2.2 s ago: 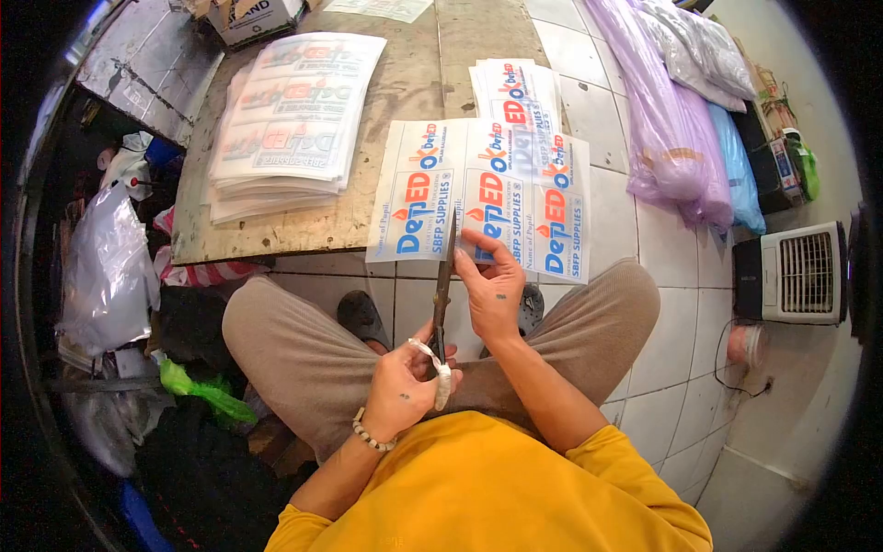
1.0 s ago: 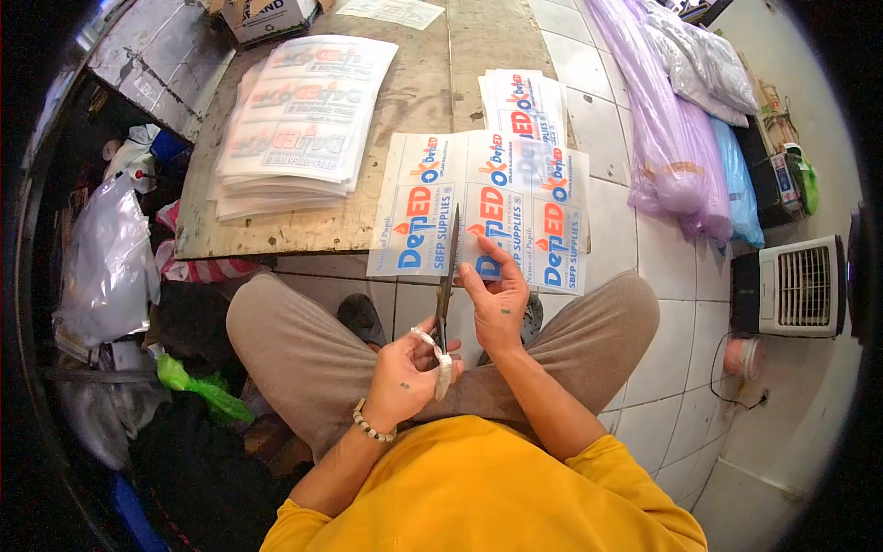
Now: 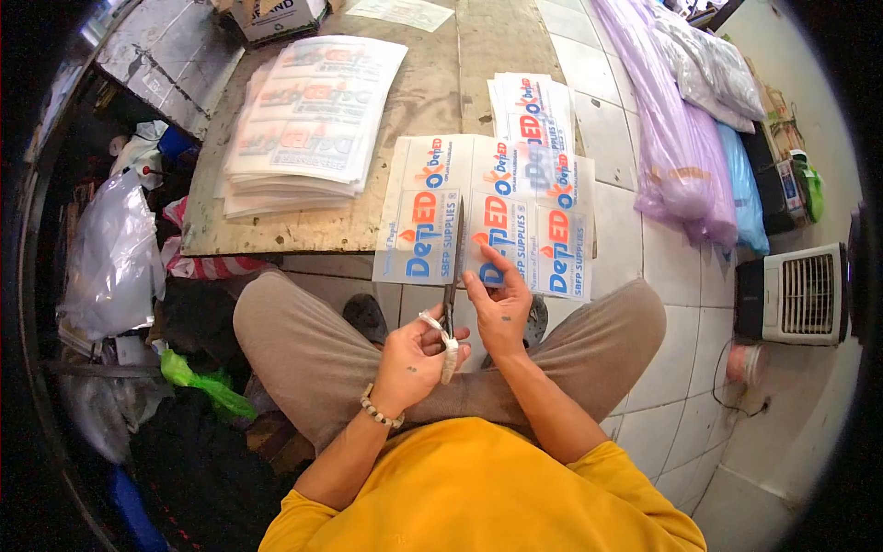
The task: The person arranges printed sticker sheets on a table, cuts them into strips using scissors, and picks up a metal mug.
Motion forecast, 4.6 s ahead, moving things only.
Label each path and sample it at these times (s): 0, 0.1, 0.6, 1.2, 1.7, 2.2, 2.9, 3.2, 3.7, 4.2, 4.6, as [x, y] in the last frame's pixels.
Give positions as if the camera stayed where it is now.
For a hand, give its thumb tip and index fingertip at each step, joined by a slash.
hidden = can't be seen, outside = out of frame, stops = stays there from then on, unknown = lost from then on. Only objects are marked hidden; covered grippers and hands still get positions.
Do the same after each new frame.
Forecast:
scissors with white-wrapped handles: [451, 286] [450, 281] [453, 271] [452, 263] [449, 246] [450, 220] [454, 205] [454, 217] [418, 336] [419, 356] [445, 348]
printed DepED sticker sheet: [487, 215] [486, 215] [485, 215] [485, 217] [486, 218] [488, 215] [494, 220] [528, 227] [529, 221] [513, 207] [497, 209]
left hand: [468, 352]/[444, 307] [468, 345]/[445, 302] [471, 333]/[451, 295] [469, 323]/[450, 290] [468, 303]/[448, 272] [470, 279]/[452, 251] [472, 252]/[456, 238] [473, 261]/[456, 242] [402, 407]/[405, 349] [410, 431]/[413, 379] [447, 417]/[436, 361]
right hand: [470, 275]/[483, 247] [467, 279]/[481, 250] [468, 283]/[478, 254] [473, 289]/[485, 256] [476, 293]/[485, 257] [475, 294]/[485, 258] [476, 299]/[486, 262] [479, 296]/[495, 261] [517, 279]/[523, 260] [501, 262]/[509, 241] [497, 268]/[505, 248]

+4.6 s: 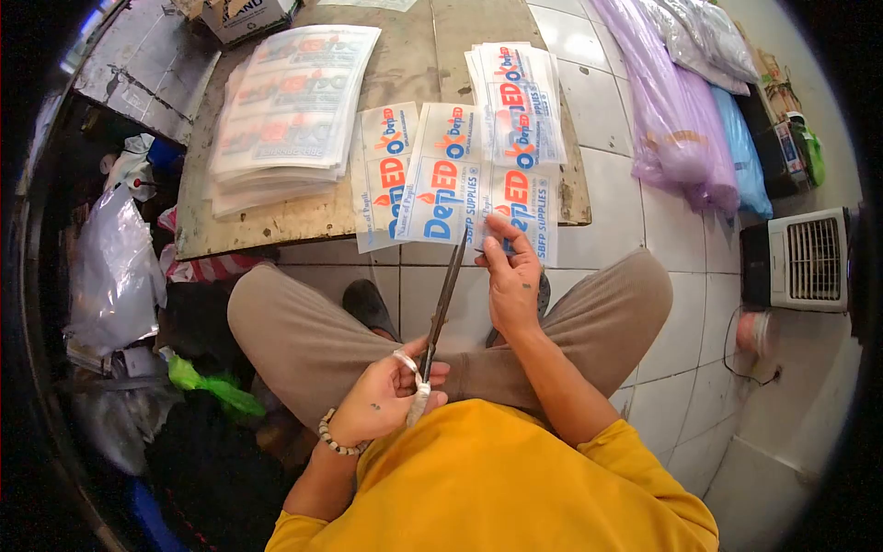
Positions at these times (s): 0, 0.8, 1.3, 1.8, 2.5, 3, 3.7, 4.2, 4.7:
scissors with white-wrapped handles: [436, 327] [459, 288] [456, 290] [454, 292] [455, 272] [456, 245] [452, 223] [437, 200] [436, 176]
left hand: [442, 399]/[429, 342] [473, 366]/[451, 311] [469, 367]/[450, 313] [469, 365]/[448, 314] [472, 346]/[447, 296] [474, 319]/[450, 275] [471, 287]/[448, 253] [462, 262]/[439, 230] [462, 235]/[433, 204]
right hand: [485, 240]/[493, 220] [475, 246]/[482, 225] [474, 245]/[481, 224] [470, 248]/[479, 226] [472, 252]/[487, 225] [471, 256]/[482, 229] [470, 262]/[475, 235] [473, 264]/[477, 243] [477, 270]/[484, 242]

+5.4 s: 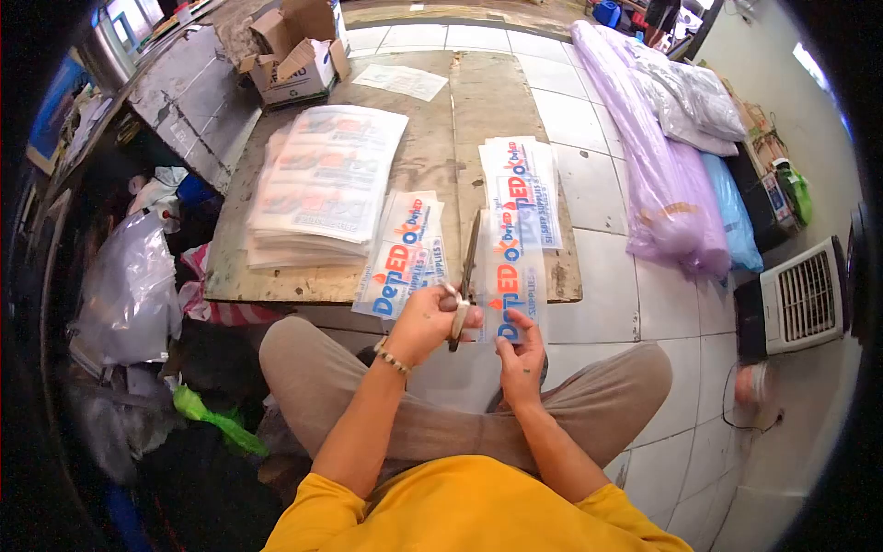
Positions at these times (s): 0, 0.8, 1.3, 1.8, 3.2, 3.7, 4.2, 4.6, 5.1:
scissors with white-wrapped handles: [468, 272] [226, 277] [221, 255] [227, 269] stops
printed DepED sticker sheet: [513, 275] [524, 192] [524, 196] [524, 196] [524, 196] hidden hidden hidden hidden
printed DepED sticker strip: [424, 258] [424, 258] [424, 258] [418, 255] [445, 313] [513, 203] [522, 194] [542, 198] hidden
printed DepED sticker strip: [397, 258] [397, 258] [397, 258] [403, 261] [437, 316] [504, 207] [517, 199] [527, 198] [527, 192]
left hand: [483, 316]/[467, 293] [246, 307]/[233, 302] [245, 283]/[221, 279] [384, 331]/[387, 289] [432, 328]/[414, 310] [449, 270]/[434, 249] [448, 268]/[446, 258] [359, 255]/[352, 199] [371, 280]/[377, 223]
right hand: [500, 337]/[509, 313] [513, 227]/[530, 215] [445, 310]/[467, 282] [435, 288]/[437, 277] [468, 311]/[475, 285] [538, 207]/[546, 188] [541, 196]/[556, 185] [557, 193]/[571, 185] [505, 247]/[507, 245]

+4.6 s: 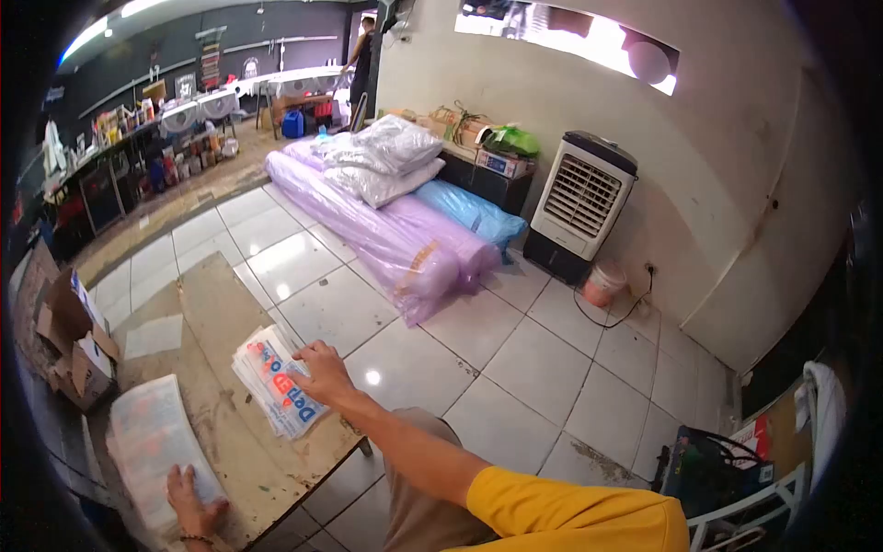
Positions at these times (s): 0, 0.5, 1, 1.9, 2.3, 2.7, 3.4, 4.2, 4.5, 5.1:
translucent three-logo sticker sheet: [159, 444] [159, 444] [160, 446] [155, 449] [233, 449] [279, 524] [282, 530] [287, 535] [284, 533] [227, 446]
left hand: [223, 509]/[186, 472] [242, 522]/[213, 481] [184, 494]/[175, 486] [138, 485]/[135, 486] [229, 501]/[227, 496] [190, 455]/[156, 450] [148, 454]/[147, 448] [195, 449]/[159, 436] [180, 439]/[161, 440] [149, 487]/[167, 473]
right hand: [291, 373]/[298, 356] [287, 445]/[289, 441] [272, 486]/[269, 481] [259, 477]/[256, 473] [251, 445]/[226, 415] [278, 486]/[264, 496] [282, 484]/[269, 489] [285, 486]/[271, 490] [282, 487]/[268, 491] [254, 403]/[246, 395]

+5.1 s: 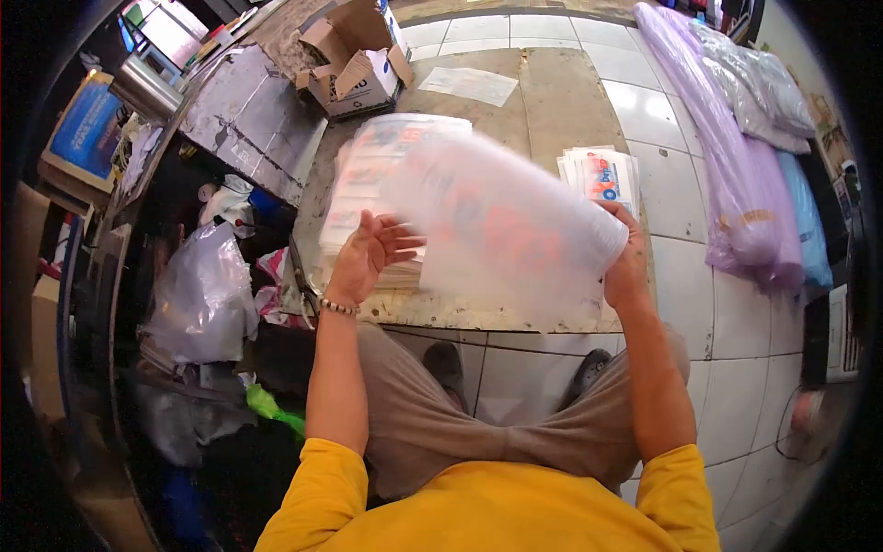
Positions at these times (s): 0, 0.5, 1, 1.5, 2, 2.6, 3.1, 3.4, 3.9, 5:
scissors with white-wrapped handles: [304, 293] [304, 293] [304, 293] [304, 293] [299, 286] [293, 278] [357, 341] [464, 397] [492, 401] [512, 339]
translucent three-logo sticker sheet: [499, 229] [525, 171] [462, 236] [442, 224] [525, 258] [535, 291] [553, 291] [544, 293] [550, 264] [561, 260]
left hand: [370, 217]/[404, 213] [438, 235]/[431, 205] [381, 241]/[384, 228] [358, 226]/[358, 210] [316, 258]/[304, 254] [320, 303]/[299, 291] [373, 386]/[358, 336] [462, 462]/[471, 402] [481, 453]/[496, 404] [510, 406]/[498, 355]
right hand: [593, 221]/[589, 205] [563, 229]/[551, 227] [536, 244]/[546, 225] [507, 274]/[501, 259] [571, 304]/[584, 273] [564, 345]/[574, 326] [567, 346]/[584, 323] [552, 342]/[564, 321] [559, 305]/[573, 281] [541, 303]/[560, 276]

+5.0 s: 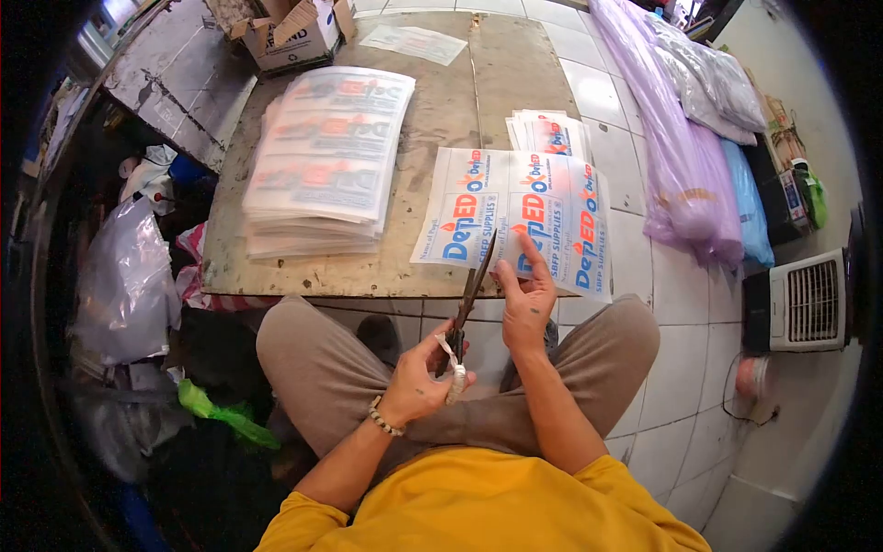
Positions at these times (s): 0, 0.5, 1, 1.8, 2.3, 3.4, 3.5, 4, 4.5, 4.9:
scissors with white-wrapped handles: [468, 305] [474, 310] [473, 309] [470, 306] [463, 305] [461, 306] [459, 304] [458, 301] [452, 297] [454, 288]
translucent three-logo sticker sheet: [521, 218] [520, 222] [515, 224] [511, 229] [503, 234] [499, 244] [492, 246] [490, 250] [482, 257] [483, 262]
left hand: [474, 379]/[452, 324] [479, 383]/[460, 329] [476, 380]/[465, 332] [475, 377]/[460, 333] [470, 375]/[451, 330] [470, 374]/[452, 328] [469, 371]/[450, 326] [468, 365]/[449, 326] [465, 359]/[454, 331] [467, 350]/[454, 323]
right hand: [501, 264]/[520, 235] [494, 272]/[514, 242] [492, 272]/[511, 242] [489, 276]/[510, 245] [479, 289]/[497, 256] [493, 306]/[508, 279] [489, 310]/[506, 283] [484, 315]/[500, 287] [478, 330]/[494, 300] [479, 336]/[492, 307]

